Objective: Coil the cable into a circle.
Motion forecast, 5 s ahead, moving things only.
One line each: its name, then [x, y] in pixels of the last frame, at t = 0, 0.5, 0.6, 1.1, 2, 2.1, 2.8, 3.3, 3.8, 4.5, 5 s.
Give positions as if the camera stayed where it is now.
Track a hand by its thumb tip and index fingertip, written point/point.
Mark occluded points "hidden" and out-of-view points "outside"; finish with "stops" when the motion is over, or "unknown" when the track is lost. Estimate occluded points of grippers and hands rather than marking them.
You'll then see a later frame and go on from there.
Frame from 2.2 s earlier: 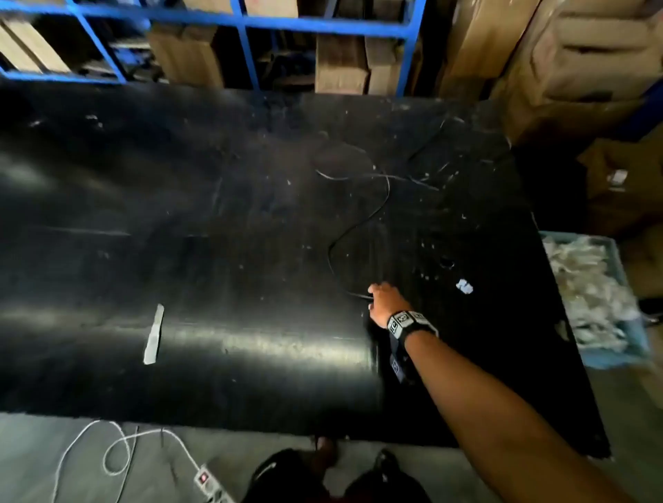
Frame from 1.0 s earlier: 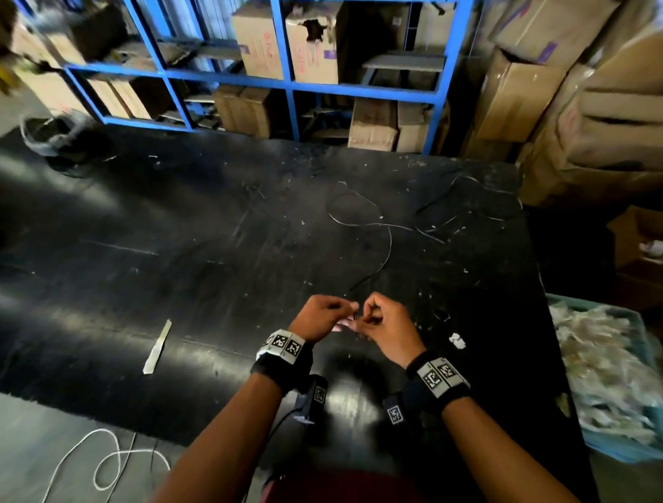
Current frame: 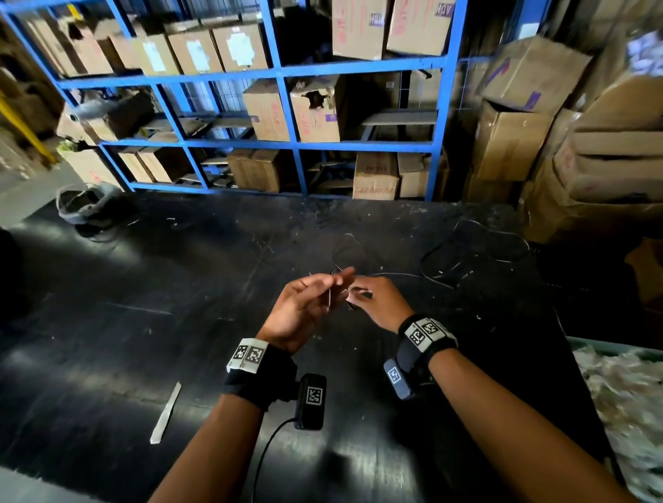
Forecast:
thin black cable: [388, 274] [341, 283] [337, 283] [339, 270] [363, 259] [356, 257] [355, 271] [360, 276] [359, 276] [343, 269] [322, 272]
left hand: [334, 281]/[341, 284] [308, 216]/[305, 220] [308, 215]/[306, 219] [326, 253]/[326, 259] [364, 264]/[374, 256] [357, 253]/[369, 243] [357, 274]/[365, 267] [361, 277]/[374, 268] [359, 284]/[370, 268] [348, 257]/[361, 247] [320, 251]/[328, 243]
right hand: [345, 295]/[339, 296] [341, 292]/[332, 282] [338, 291]/[328, 279] [351, 275]/[357, 280] [379, 250]/[371, 243] [378, 264]/[370, 256] [367, 272]/[372, 272] [370, 250]/[371, 246] [371, 247]/[373, 243] [354, 270]/[347, 270] [347, 311]/[350, 311]

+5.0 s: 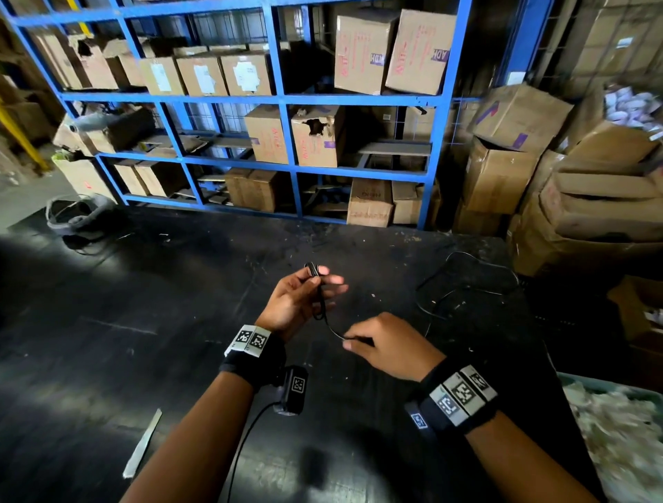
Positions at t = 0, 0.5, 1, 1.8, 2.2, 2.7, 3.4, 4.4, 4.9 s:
thin black cable: [320, 301] [355, 318] [352, 308] [355, 309] [352, 302] [357, 307] [355, 304] [332, 290] [323, 280]
left hand: [319, 279]/[328, 272] [354, 322]/[372, 321] [344, 304]/[359, 302] [342, 298]/[362, 303] [340, 287]/[351, 294] [343, 287]/[359, 296] [347, 293]/[360, 302] [323, 271]/[331, 281] [324, 261]/[333, 266]
right hand: [345, 342]/[347, 342] [370, 289]/[360, 275] [363, 288]/[357, 295] [364, 288]/[355, 284] [361, 298]/[352, 280] [355, 323]/[351, 292] [367, 294]/[351, 280] [374, 289]/[369, 284] [354, 320]/[352, 321]

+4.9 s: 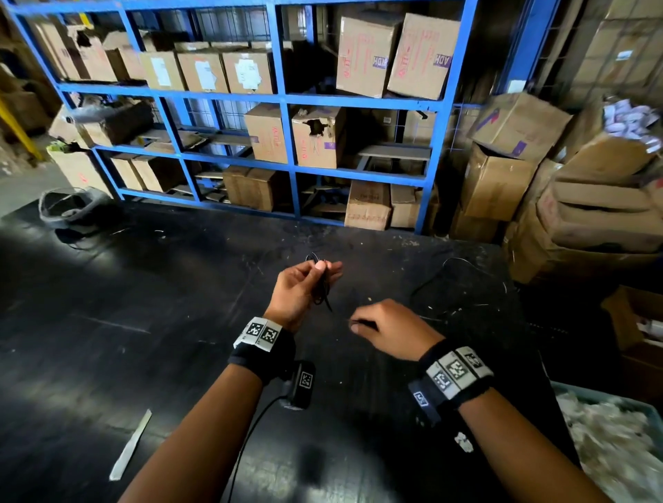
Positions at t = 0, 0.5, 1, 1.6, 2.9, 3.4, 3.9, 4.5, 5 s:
thin black cable: [321, 284] [358, 314] [360, 313] [361, 310] [361, 303] [362, 307] [349, 299] [330, 306] [358, 315]
left hand: [323, 265]/[332, 271] [361, 310]/[372, 313] [365, 323]/[373, 316] [367, 328]/[380, 297] [363, 307]/[375, 289] [363, 312]/[376, 300] [353, 293]/[363, 292] [331, 293]/[342, 290] [361, 313]/[376, 317]
right hand: [352, 326]/[350, 326] [365, 279]/[368, 273] [362, 279]/[365, 272] [362, 273]/[367, 268] [374, 260]/[373, 256] [371, 267]/[373, 262] [369, 282]/[363, 283] [366, 339]/[370, 340] [372, 307]/[368, 302]

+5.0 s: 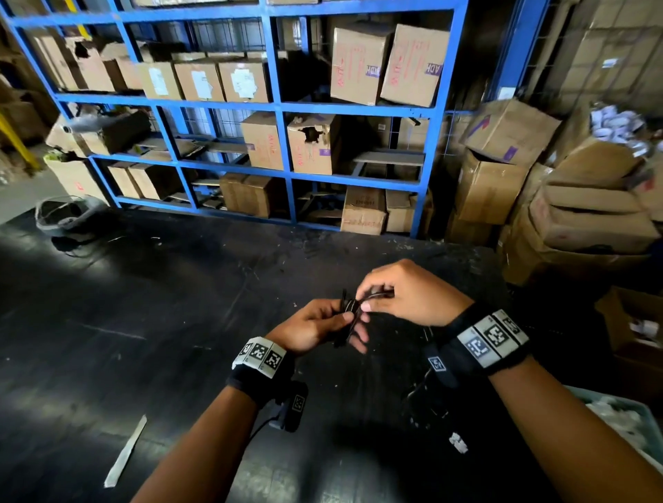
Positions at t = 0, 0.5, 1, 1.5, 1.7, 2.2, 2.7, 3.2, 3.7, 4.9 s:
thin black cable: [348, 315] [345, 319] [333, 303] [347, 319] [344, 312] [341, 312] [328, 307] [301, 281] [338, 305] [335, 307]
left hand: [351, 314]/[366, 318] [348, 318]/[354, 324] [328, 294]/[334, 296] [351, 310]/[365, 313] [348, 299]/[359, 302] [346, 296]/[357, 303] [330, 297]/[337, 302] [301, 265]/[310, 265] [342, 295]/[353, 300] [338, 295]/[352, 303]
right hand: [362, 308]/[357, 302] [361, 281]/[356, 274] [378, 329]/[372, 297] [357, 287]/[354, 279] [350, 307]/[352, 301] [370, 291]/[364, 283] [350, 268]/[347, 266] [318, 333]/[315, 337] [362, 269]/[360, 267] [358, 249]/[353, 242]

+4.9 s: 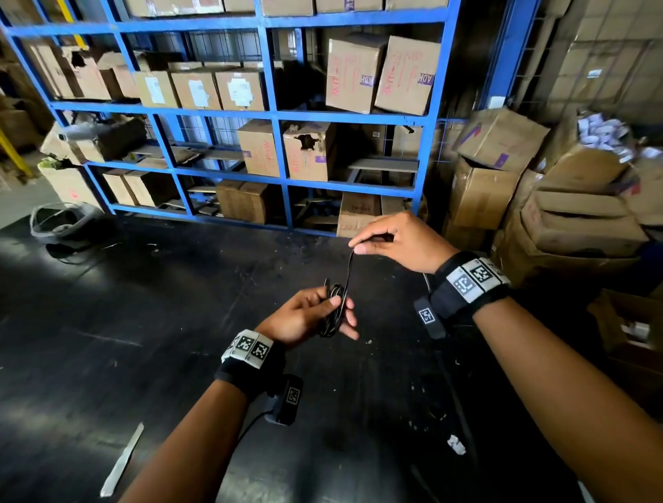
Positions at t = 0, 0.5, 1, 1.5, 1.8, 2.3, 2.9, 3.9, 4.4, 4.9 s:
thin black cable: [335, 309] [314, 267] [325, 310] [332, 305] [311, 290] [335, 327] [319, 295] [351, 349] [356, 340] [348, 342]
left hand: [337, 298]/[351, 305] [310, 247]/[322, 250] [330, 309]/[332, 319] [331, 285]/[347, 291] [310, 274]/[322, 277] [338, 309]/[348, 322] [307, 276]/[318, 283] [354, 316]/[359, 345] [354, 324]/[359, 326] [345, 315]/[345, 330]
right hand: [357, 252]/[352, 246] [333, 312]/[323, 310] [357, 291]/[358, 297] [351, 303]/[341, 304] [324, 355]/[316, 353] [353, 283]/[352, 284] [340, 336]/[333, 337] [351, 334]/[361, 327] [361, 315]/[378, 324] [360, 326]/[372, 330]

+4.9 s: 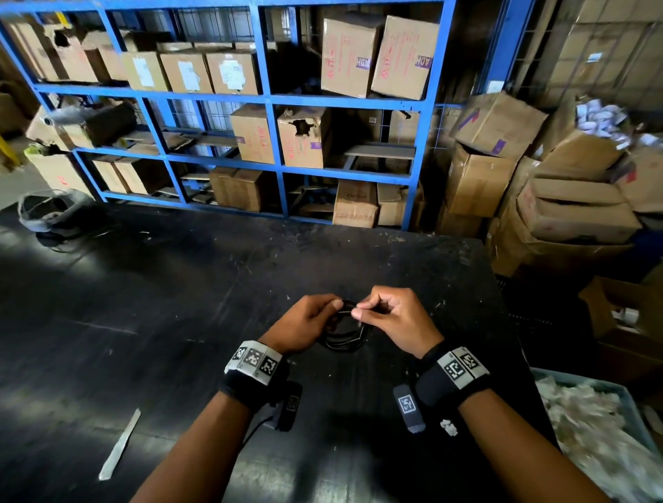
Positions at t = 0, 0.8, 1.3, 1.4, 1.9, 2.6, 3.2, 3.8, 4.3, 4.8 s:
thin black cable: [343, 328] [356, 310] [362, 309] [361, 312] [360, 333] [367, 328] [367, 333] [387, 349] [403, 350] [413, 340]
left hand: [340, 301]/[340, 316] [351, 295]/[357, 287] [351, 292]/[359, 285] [351, 297]/[358, 288] [356, 312]/[367, 304] [361, 313]/[367, 309] [352, 303]/[358, 301] [381, 334]/[377, 300] [393, 333]/[394, 318] [402, 326]/[403, 308]
right hand: [355, 312]/[366, 316] [360, 312]/[362, 292] [369, 306]/[364, 301] [367, 311]/[363, 302] [365, 315]/[364, 300] [384, 317]/[385, 307] [383, 332]/[383, 324] [399, 336]/[399, 326] [406, 345]/[407, 321] [416, 332]/[414, 312]

